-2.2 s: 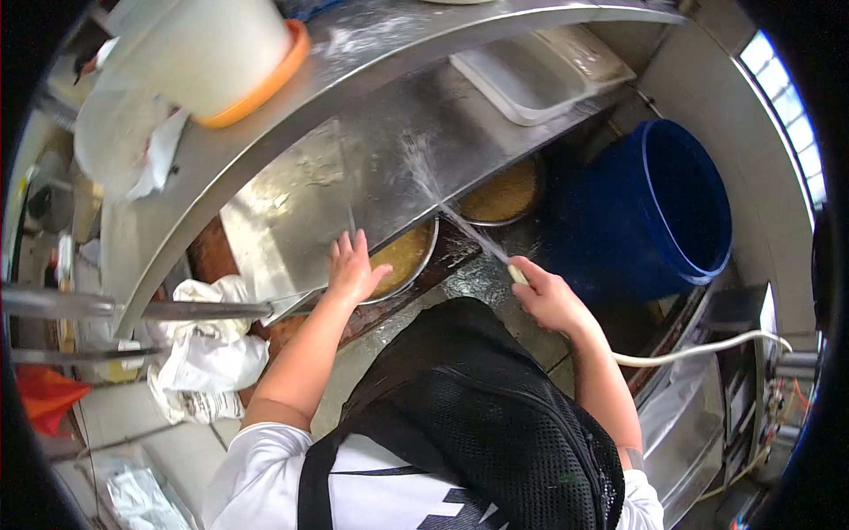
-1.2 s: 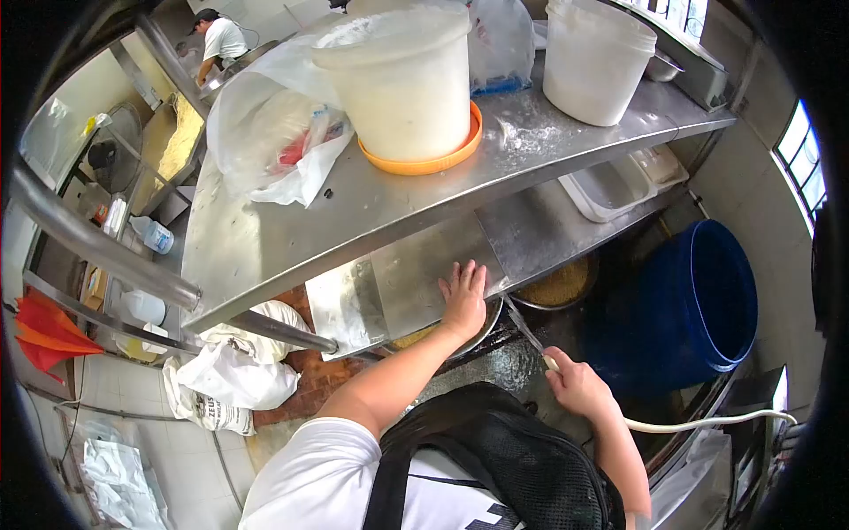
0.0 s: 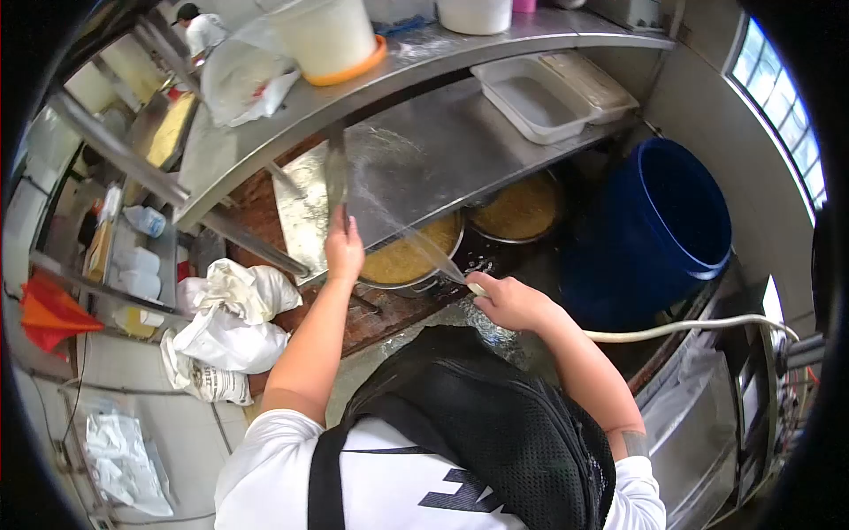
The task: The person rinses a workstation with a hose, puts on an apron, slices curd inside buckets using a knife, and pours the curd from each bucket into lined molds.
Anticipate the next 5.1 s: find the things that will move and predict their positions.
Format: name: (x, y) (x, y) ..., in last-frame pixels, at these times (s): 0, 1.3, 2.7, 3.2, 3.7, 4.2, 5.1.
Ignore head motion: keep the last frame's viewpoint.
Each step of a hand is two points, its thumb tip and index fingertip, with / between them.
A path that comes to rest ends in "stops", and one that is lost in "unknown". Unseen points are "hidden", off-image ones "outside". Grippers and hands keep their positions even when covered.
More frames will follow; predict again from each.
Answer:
cream water hose: (630, 335) (656, 333) (737, 286) (731, 254) stops
left hand: (353, 218)/(344, 204) (479, 236)/(482, 243) (521, 226)/(520, 243) (463, 218)/(465, 229) (489, 252)/(487, 260) (516, 335)/(521, 327) outside/(464, 520)
right hand: (480, 302)/(473, 281) (515, 234)/(525, 213) (793, 232)/(796, 224) (657, 230)/(657, 231) (553, 327)/(552, 329) (508, 433)/(508, 431) outside

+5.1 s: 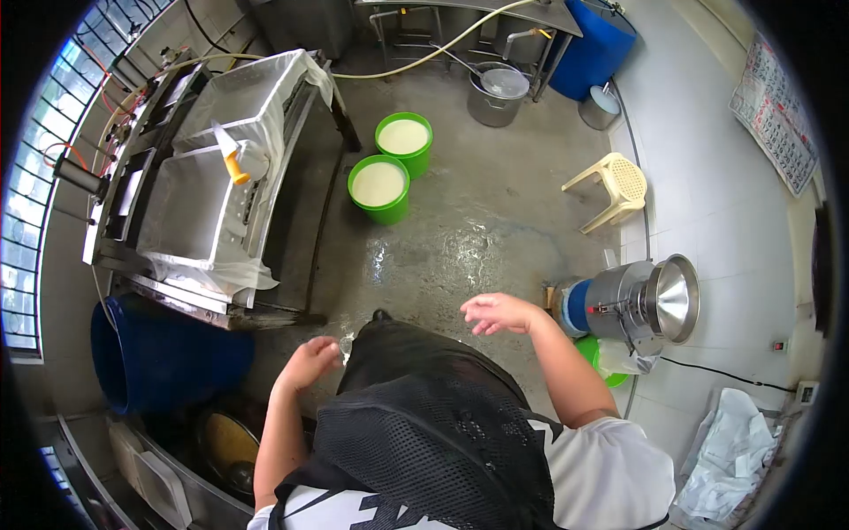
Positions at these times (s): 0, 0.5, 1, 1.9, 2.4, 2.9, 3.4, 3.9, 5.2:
left hand: (339, 349)/(340, 346) (346, 262)/(342, 264) (330, 230)/(320, 239) (416, 262)/(421, 259) (421, 360)/(427, 356) (442, 469)/(440, 458) (461, 489)/(460, 478) (514, 460)/(508, 449) (480, 461)/(477, 466)
right hand: (469, 320)/(471, 313) (467, 251)/(472, 249) (432, 172)/(437, 174) (353, 159)/(342, 170) unknown

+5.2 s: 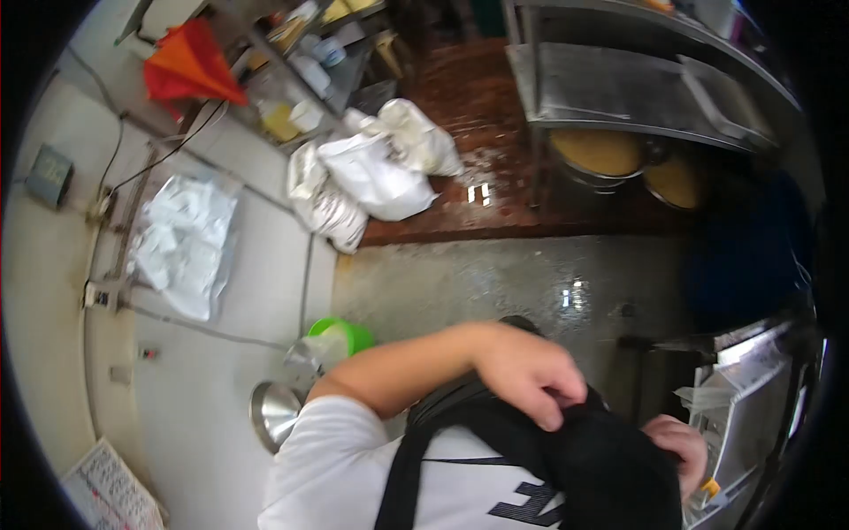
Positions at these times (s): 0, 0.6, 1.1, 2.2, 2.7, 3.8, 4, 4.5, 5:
left hand: (548, 434)/(541, 407) (586, 418)/(584, 418) (526, 393)/(524, 398) (397, 392)/(387, 396) (353, 266)/(374, 259) (308, 198)/(313, 194) (316, 164)/(323, 169) (335, 145)/(339, 142) (347, 159)/(350, 155)
right hand: (650, 478)/(659, 442) (694, 428)/(664, 414) (616, 410)/(620, 410) (632, 361)/(627, 373) (435, 257)/(439, 257) (359, 130)/(356, 137) (360, 134)/(358, 133) (347, 138)/(360, 142) (366, 177)/(370, 189)

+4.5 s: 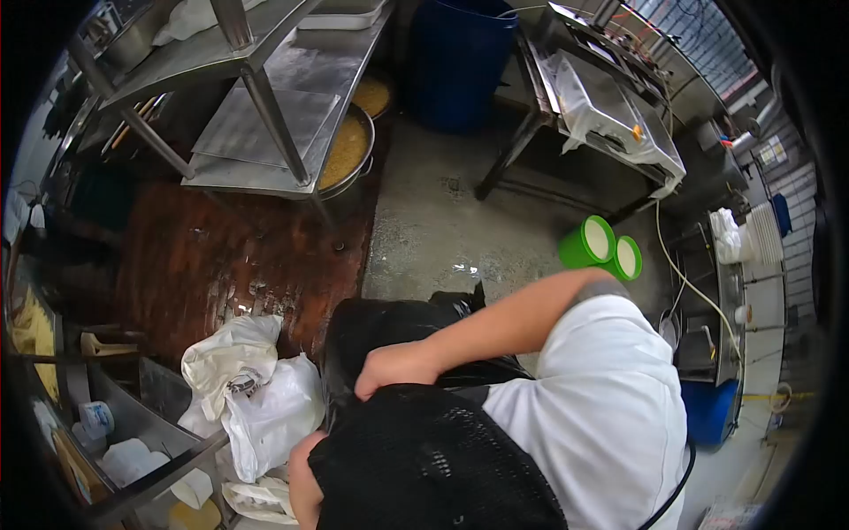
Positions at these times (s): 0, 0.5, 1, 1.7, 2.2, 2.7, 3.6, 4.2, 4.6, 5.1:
left hand: (341, 450)/(332, 444) (387, 427)/(378, 423) (471, 388)/(470, 389) (561, 295)/(555, 302) (581, 297)/(570, 295) (575, 308)/(563, 309) (576, 306)/(566, 307) (548, 287)/(535, 287) (523, 257)/(511, 256) (533, 266)/(524, 262)
right hand: (385, 419)/(383, 401) (443, 392)/(452, 387) (561, 332)/(561, 324) (593, 284)/(592, 284) (614, 295)/(616, 298) (603, 300)/(605, 299) (602, 297)/(606, 298) (575, 281)/(582, 285) (562, 249)/(568, 251) (558, 271)/(558, 275)

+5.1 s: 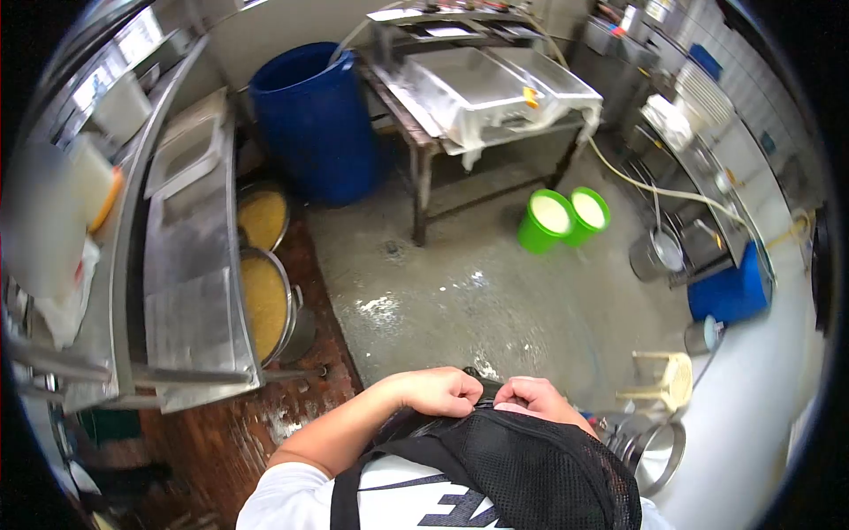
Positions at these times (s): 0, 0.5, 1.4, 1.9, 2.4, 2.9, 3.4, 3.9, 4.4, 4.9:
yellow-handled knife: (531, 94) (531, 94) (531, 94) (531, 94) (533, 87) (600, 80) (652, 175) (620, 182) (608, 193) (612, 183)
left hand: (469, 413)/(460, 408) (513, 400)/(505, 395) (642, 304)/(635, 298) (639, 211)/(632, 209) (531, 98)/(514, 95) (600, 95)/(590, 91) (653, 179)/(645, 179) (623, 192)/(619, 191) (610, 201)/(607, 202) (614, 191)/(610, 192)
right hand: (497, 410)/(501, 405) (543, 406)/(546, 403) (660, 307)/(656, 307) (677, 259)/(675, 260) (724, 183)/(700, 171) (716, 162)/(702, 158) (701, 157)/(695, 161) (682, 168)/(676, 171) (677, 174)/(670, 177) (676, 174)/(669, 177)

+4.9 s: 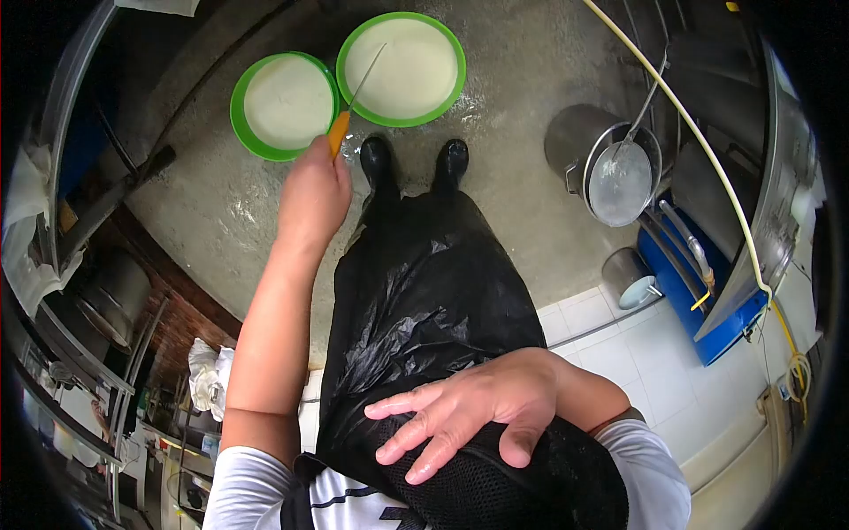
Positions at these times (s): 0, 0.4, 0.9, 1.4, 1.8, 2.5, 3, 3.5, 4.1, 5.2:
yellow-handled knife: (353, 103) (380, 67) (354, 133) (366, 139) (253, 184) (239, 192) (238, 145) (227, 136) (225, 185) (419, 49)
left hand: (339, 154)/(330, 150) (367, 109)/(364, 102) (341, 183)/(332, 177) (359, 181)/(350, 181) (256, 238)/(249, 232) (242, 227)/(241, 225) (249, 174)/(244, 175) (241, 163)/(235, 165) (220, 226)/(215, 219) (406, 52)/(397, 48)
right hand: (532, 471)/(419, 479) (532, 458)/(419, 467) (526, 470)/(415, 479) (515, 473)/(408, 477) (487, 495)/(378, 495) (402, 505)/(317, 486) (390, 498)/(313, 481) (398, 490)/(318, 477) (421, 498)/(330, 485) (589, 350)/(498, 376)

